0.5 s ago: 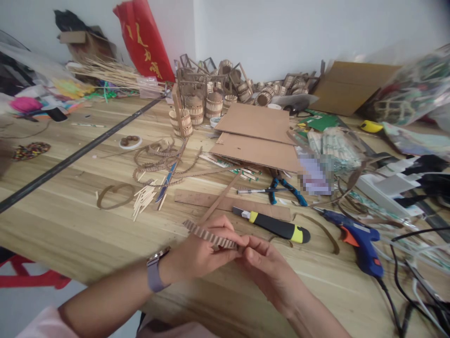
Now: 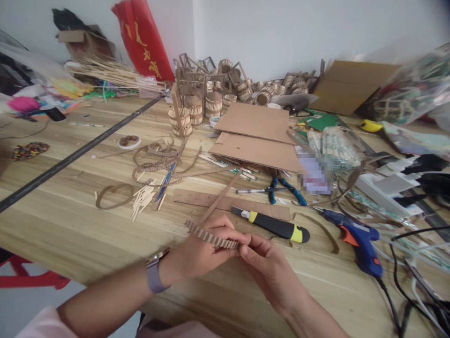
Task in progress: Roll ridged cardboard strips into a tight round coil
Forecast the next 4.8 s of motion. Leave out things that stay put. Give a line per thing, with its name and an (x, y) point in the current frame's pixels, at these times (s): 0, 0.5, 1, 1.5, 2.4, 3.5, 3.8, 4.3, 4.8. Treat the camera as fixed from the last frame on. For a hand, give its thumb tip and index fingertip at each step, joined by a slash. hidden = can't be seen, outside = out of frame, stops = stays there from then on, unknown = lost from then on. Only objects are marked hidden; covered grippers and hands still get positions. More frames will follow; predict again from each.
ridged cardboard strip: (216, 241) (217, 242) (217, 245) (216, 254) (221, 245) (222, 244) (222, 249) (229, 254) (247, 243)
left hand: (242, 251)/(251, 242) (245, 258)/(249, 250) (242, 250)/(251, 243) (245, 256)/(252, 248) (245, 253)/(250, 238) (245, 253)/(250, 238) (247, 259)/(250, 246) (237, 244)/(231, 249) (233, 241)/(232, 245)
right hand: (239, 246)/(235, 248) (242, 253)/(238, 255) (240, 249)/(234, 248) (238, 257)/(246, 258) (243, 248)/(241, 253) (244, 245)/(241, 253) (245, 254)/(244, 256) (228, 253)/(237, 239) (239, 239)/(242, 250)

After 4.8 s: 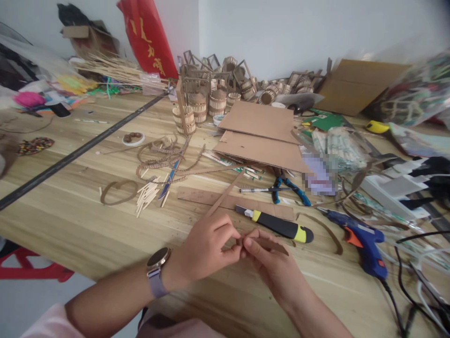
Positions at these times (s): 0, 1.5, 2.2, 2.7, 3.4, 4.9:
ridged cardboard strip: (252, 241) (253, 242) (252, 245) (244, 248) (246, 243) (242, 244)
left hand: (237, 239)/(236, 243) (245, 243)/(251, 239) (244, 246)/(253, 241) (246, 248)/(253, 242) (242, 239)/(248, 237) (249, 246)/(248, 245)
right hand: (244, 237)/(246, 248) (245, 242)/(241, 244) (242, 248)/(242, 247) (249, 248)/(238, 251) (242, 243)/(239, 246) (249, 242)/(249, 253)

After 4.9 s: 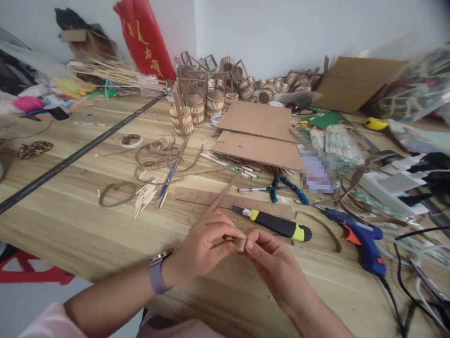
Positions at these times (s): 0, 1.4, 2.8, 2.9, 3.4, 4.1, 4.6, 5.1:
ridged cardboard strip: (239, 243) (243, 255) (245, 274) (246, 274) (247, 277) (249, 279) (249, 268) (248, 258)
thin white tape roll: hidden hidden hidden hidden hidden outside (247, 225) (243, 218)
left hand: (245, 245)/(245, 244) (249, 258)/(252, 254) (253, 275)/(254, 277) (253, 275)/(254, 277) (254, 279)/(254, 277) (255, 281)/(254, 279) (249, 260)/(253, 265) (241, 246)/(250, 254)

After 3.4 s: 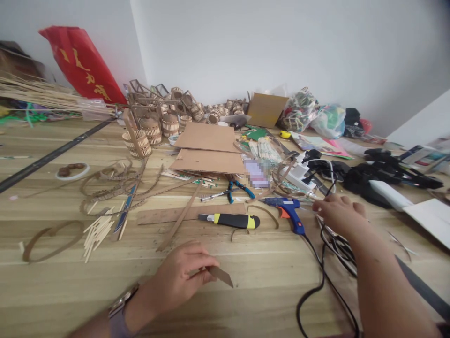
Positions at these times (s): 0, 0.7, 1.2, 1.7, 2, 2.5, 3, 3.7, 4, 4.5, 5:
ridged cardboard strip: (214, 272) (216, 273) (215, 264) (213, 256) (211, 250) (212, 255) (212, 252) (207, 239) stops
thin white tape roll: hidden (324, 180) (208, 226) (204, 222) (200, 219) (201, 224) (199, 220) (193, 220) stops
short piece of white tape: hidden hidden hidden hidden hidden hidden (258, 195) (213, 218) (212, 216) (219, 214) (222, 215)
left hand: (219, 270)/(220, 271) (219, 271)/(220, 271) (214, 256)/(218, 260) (206, 247)/(215, 252) (201, 244)/(211, 245) (202, 248)/(212, 254) (200, 248)/(211, 250) (201, 236)/(207, 236) (204, 239)/(210, 241) (211, 250)/(211, 239) (208, 245)/(215, 235)
right hand: (321, 209)/(313, 212) (334, 190)/(329, 196) (224, 222)/(219, 216) (229, 217)/(233, 219) (238, 214)/(233, 203) (229, 223)/(221, 226) (252, 203)/(252, 205) (208, 239)/(212, 214) (207, 235)/(213, 213) (215, 238)/(217, 214) (216, 239)/(218, 218)

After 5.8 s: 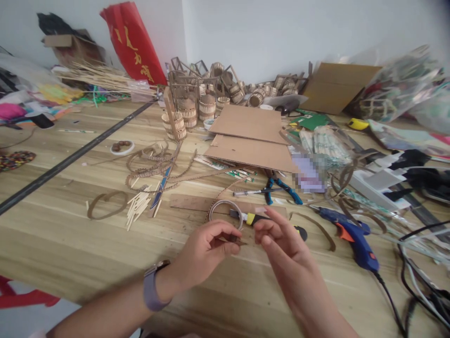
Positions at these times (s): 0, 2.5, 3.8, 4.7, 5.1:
large black scissors: hidden (366, 274) (256, 257) (307, 237) (318, 244)
short piece of white tape: (264, 209) hidden (255, 212) (251, 232) (249, 246)
left hand: (241, 247)/(243, 239) (238, 240)/(235, 231) (239, 239)/(238, 237) stops
right hand: (266, 232)/(264, 210) (314, 263)/(346, 217) (250, 267)/(250, 215) (306, 247)/(305, 236) (253, 240)/(252, 245)

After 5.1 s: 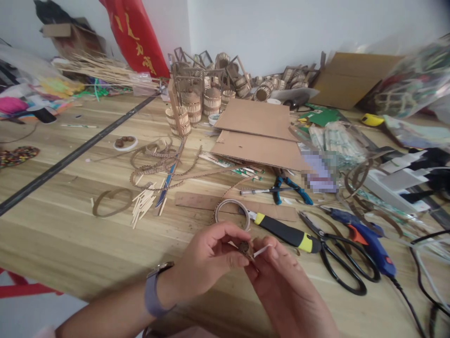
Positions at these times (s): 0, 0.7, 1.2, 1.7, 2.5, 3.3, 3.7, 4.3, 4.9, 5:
ridged cardboard strip: (245, 250) (246, 251) (247, 250) (248, 256) (249, 266) (253, 266) (249, 270) (248, 257) (245, 246) (246, 246)
short piece of white tape: (262, 251) (258, 253) (256, 253) (253, 254) hidden (260, 264) (255, 266) (253, 250) (247, 238) (248, 238)
left hand: (254, 261)/(252, 243) (256, 265)/(251, 246) (254, 260)/(253, 248) (251, 263)/(254, 255) (253, 272)/(256, 263) (260, 277)/(254, 268) (256, 266)/(241, 258) (250, 253)/(235, 253) (249, 242)/(236, 245) (250, 242)/(237, 246)
right hand: (267, 245)/(264, 250) (264, 254)/(265, 257) (263, 251)/(262, 255) (256, 249)/(254, 247) (260, 267)/(274, 246) (261, 267)/(268, 243) (256, 269)/(255, 255) (257, 249)/(250, 239) (256, 245)/(265, 227) (257, 244)/(266, 226)

